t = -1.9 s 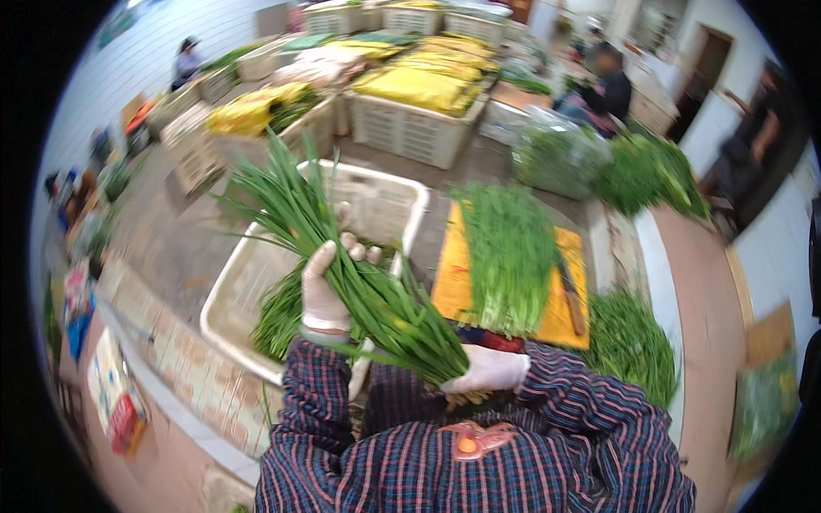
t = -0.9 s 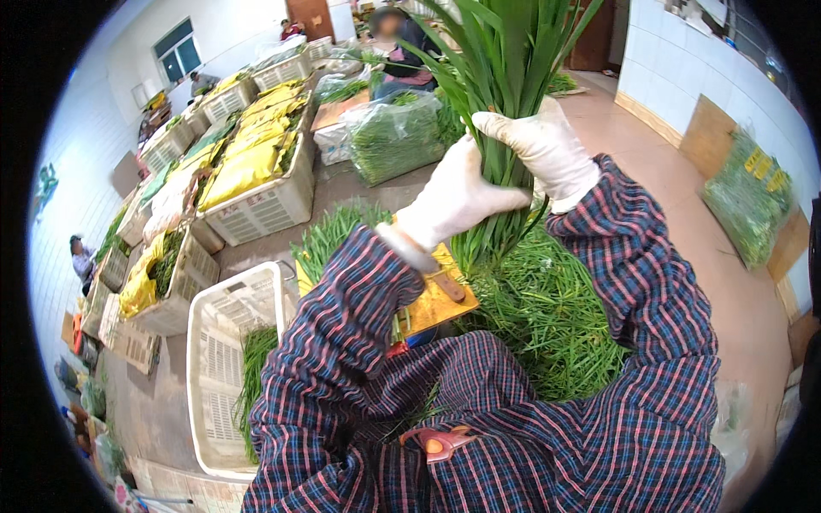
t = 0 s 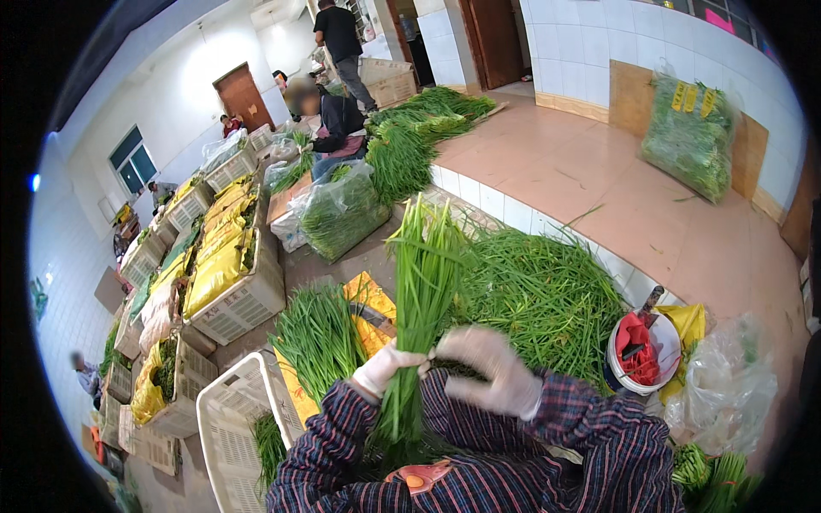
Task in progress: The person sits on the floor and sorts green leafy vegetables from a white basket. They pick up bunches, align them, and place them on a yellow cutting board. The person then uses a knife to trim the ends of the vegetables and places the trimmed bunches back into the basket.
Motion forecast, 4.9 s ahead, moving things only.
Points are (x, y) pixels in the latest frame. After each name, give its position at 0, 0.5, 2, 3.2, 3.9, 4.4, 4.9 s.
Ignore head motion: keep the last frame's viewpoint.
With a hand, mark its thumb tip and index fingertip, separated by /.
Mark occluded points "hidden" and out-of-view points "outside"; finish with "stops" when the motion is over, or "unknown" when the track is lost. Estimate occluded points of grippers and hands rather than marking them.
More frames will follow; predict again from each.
bunch of green garlic chives: (417, 314) (427, 353) (392, 363) (383, 366) (437, 373) (422, 370) (430, 374)
left hand: (427, 360)/(435, 350) (410, 425)/(422, 393) (373, 437)/(390, 425) (374, 436)/(382, 424) (408, 443)/(417, 407) (406, 437)/(406, 395) (415, 429)/(409, 389)
right hand: (454, 386)/(448, 347) (472, 291)/(474, 260) (491, 280)/(488, 284) (458, 279)/(479, 228) (503, 270)/(514, 274) (506, 268)/(514, 267) (515, 287)/(518, 272)

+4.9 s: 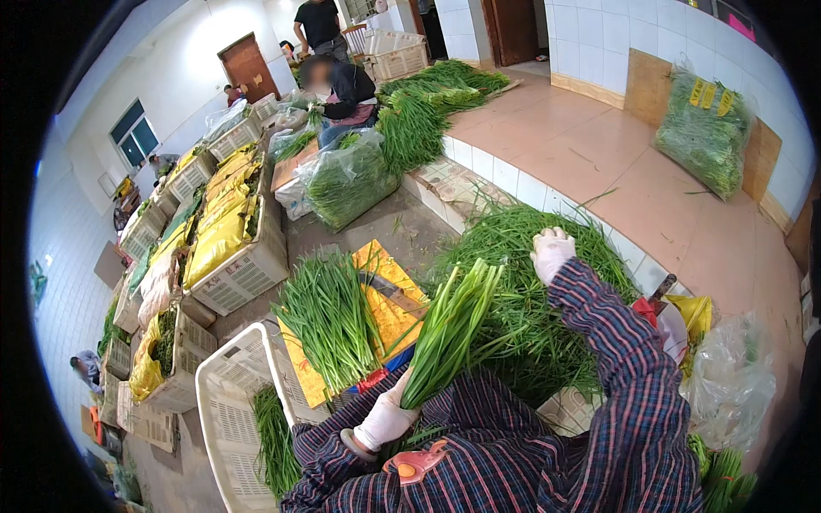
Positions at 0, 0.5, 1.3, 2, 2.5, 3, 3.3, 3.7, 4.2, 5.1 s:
bunch of green garlic chives: (439, 349) (431, 371) (429, 387) (424, 388) (422, 390) (422, 393) (428, 389) (422, 392) (430, 374) (430, 388)
left hand: (423, 407)/(417, 365) (408, 415)/(409, 373) (393, 423)/(405, 387) (382, 423)/(403, 389) (379, 421)/(402, 393) (381, 418)/(403, 389) (386, 415)/(410, 388) (380, 418)/(400, 391) (378, 412)/(397, 378) (392, 415)/(418, 390)
right hand: (526, 262)/(529, 247) (487, 325)/(473, 316) (499, 362)/(491, 351) (574, 303)/(577, 297) (521, 325)/(525, 321) (481, 352)/(484, 346) (532, 319)/(530, 320) (484, 366)/(489, 352) (518, 341)/(525, 331) (467, 356)/(473, 334)

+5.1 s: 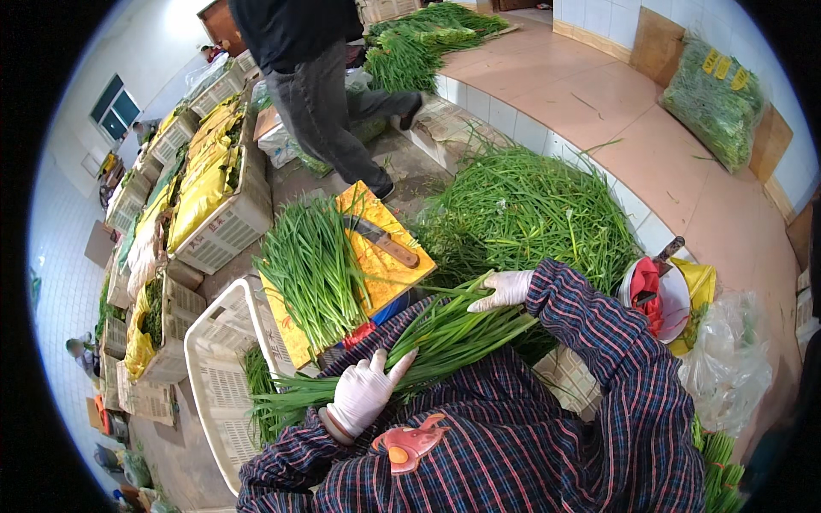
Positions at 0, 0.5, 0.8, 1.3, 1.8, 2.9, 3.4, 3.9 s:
bunch of green garlic chives: (426, 344) (431, 344) (426, 349) (426, 355) (403, 370) (415, 334) (424, 333) (410, 339)
left hand: (385, 375)/(413, 347) (382, 371)/(415, 344) (372, 382)/(397, 348) (370, 385)/(401, 356) (389, 377)/(417, 349) (390, 421)/(405, 400) (386, 422)/(406, 401) (394, 417)/(407, 399)
right hand: (468, 309)/(475, 284) (492, 286)/(495, 275) (576, 259)/(581, 249) (509, 243)/(507, 253) (456, 322)/(459, 315) (503, 233)/(490, 236) (517, 232)/(508, 237) (544, 223)/(539, 237)

